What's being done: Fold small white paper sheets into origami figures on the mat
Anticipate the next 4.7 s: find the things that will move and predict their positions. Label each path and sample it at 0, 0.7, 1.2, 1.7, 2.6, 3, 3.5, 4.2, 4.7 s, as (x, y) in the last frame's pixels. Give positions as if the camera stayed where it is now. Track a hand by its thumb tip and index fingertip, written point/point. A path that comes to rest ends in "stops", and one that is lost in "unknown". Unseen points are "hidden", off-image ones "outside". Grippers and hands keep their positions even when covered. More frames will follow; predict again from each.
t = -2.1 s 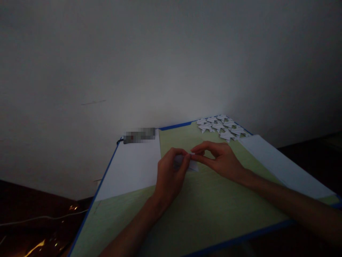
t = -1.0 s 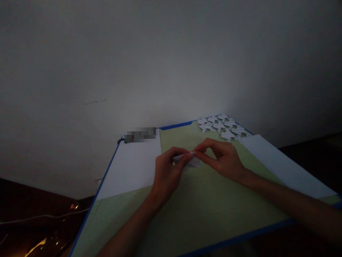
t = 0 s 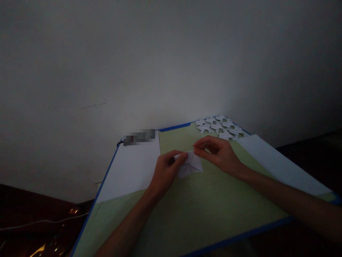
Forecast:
left hand: (189, 155)/(189, 159) (195, 162)/(193, 152) (195, 161)/(191, 155) (191, 156)/(193, 159) (196, 163)/(193, 157) (195, 161)/(193, 159) (191, 155)/(194, 158) (188, 153)/(188, 158) (188, 152)/(190, 154)
right hand: (195, 152)/(195, 148) (195, 151)/(191, 148) (195, 150)/(191, 148) (195, 150)/(190, 148) (195, 151)/(190, 149) (195, 151)/(191, 149) (195, 151)/(190, 148) (191, 158)/(189, 151) (193, 151)/(193, 156)

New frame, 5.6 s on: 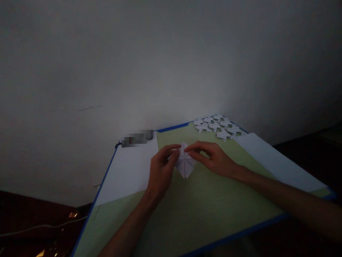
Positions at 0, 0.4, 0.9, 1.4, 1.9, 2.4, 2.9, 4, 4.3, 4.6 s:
folded white origami paper: (185, 160) (185, 151) (187, 154) (187, 156) (189, 153) (185, 151) (178, 149) (163, 144) stops
left hand: (181, 152)/(180, 147) (189, 158)/(182, 141) (186, 157)/(186, 153) (188, 157)/(188, 158) (191, 157)/(187, 157) (186, 154)/(184, 159) (182, 153)/(179, 156) (168, 149)/(164, 155) (165, 146)/(163, 145) (154, 141)/(161, 143)
right hand: (190, 154)/(185, 152) (189, 164)/(184, 144) (190, 157)/(187, 153) (191, 157)/(189, 155) (192, 149)/(193, 150) (190, 154)/(188, 140) (181, 151)/(179, 142) (165, 144)/(169, 148) (167, 142)/(171, 147) (165, 144)/(166, 147)

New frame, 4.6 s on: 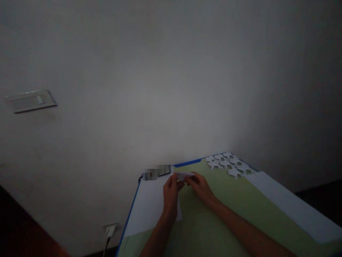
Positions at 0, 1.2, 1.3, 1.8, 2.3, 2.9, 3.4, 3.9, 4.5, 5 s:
folded white origami paper: (184, 176) (184, 179) (185, 180) (184, 185) (183, 184) (184, 174) (186, 175) (184, 177) stops
left hand: (177, 174)/(181, 175) (184, 177)/(182, 181) (186, 178)/(183, 181) (183, 181)/(182, 180) (179, 179)/(180, 179) (183, 176)/(182, 175) (183, 178)/(181, 178) (184, 178)/(183, 176) stops
right hand: (184, 177)/(185, 180) (185, 178)/(187, 174) (186, 177)/(187, 174) (189, 184)/(180, 182) (187, 188)/(180, 179) (187, 179)/(187, 169) (188, 179)/(191, 168) (185, 180)/(185, 173) (185, 179)/(186, 179) (186, 178)/(185, 173)

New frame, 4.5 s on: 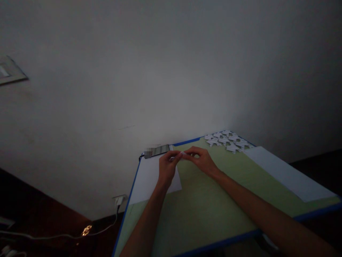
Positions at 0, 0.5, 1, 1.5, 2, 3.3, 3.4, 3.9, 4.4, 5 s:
left hand: (183, 155)/(181, 154) (184, 155)/(182, 153) (184, 154)/(182, 153) (183, 154)/(182, 155) (186, 156)/(184, 155) (177, 149)/(178, 149) (178, 150)/(176, 148) (184, 155)/(177, 146) (185, 155)/(180, 148) (183, 154)/(181, 151)
right hand: (183, 155)/(183, 156) (184, 154)/(183, 149) (184, 153)/(183, 150) (187, 150)/(186, 147) (186, 151)/(186, 147) (189, 151)/(187, 147) (190, 150)/(187, 147) (191, 148)/(189, 148) (190, 148)/(188, 147) (187, 152)/(185, 147)

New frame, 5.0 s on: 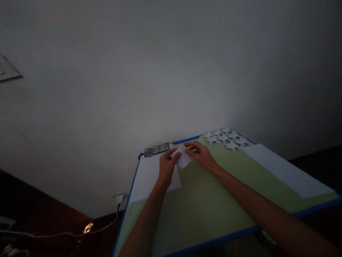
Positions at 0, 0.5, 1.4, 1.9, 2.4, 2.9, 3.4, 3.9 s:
left hand: (182, 152)/(180, 150) (179, 152)/(176, 147) (185, 160)/(181, 151) (183, 155)/(182, 151) (186, 156)/(182, 151) stops
right hand: (186, 150)/(184, 146) (184, 153)/(184, 151) (187, 155)/(184, 155) (186, 155)/(185, 155) (186, 153)/(184, 150) (188, 152)/(183, 151) (187, 149)/(185, 149) (185, 154)/(186, 153)

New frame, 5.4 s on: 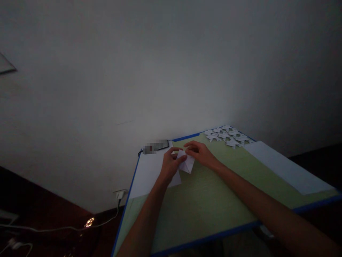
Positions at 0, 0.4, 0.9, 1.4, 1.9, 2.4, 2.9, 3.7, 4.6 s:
folded white origami paper: (186, 161) (186, 160) (185, 159) (185, 159) (186, 159) (186, 158) (182, 154) stops
left hand: (189, 155)/(183, 150) (189, 155)/(185, 150) (188, 154)/(180, 148) (188, 154)/(181, 150) (188, 154)/(183, 152) (187, 153)/(182, 151) (183, 151)/(179, 149) (186, 152)/(182, 152) (185, 154)/(179, 148)

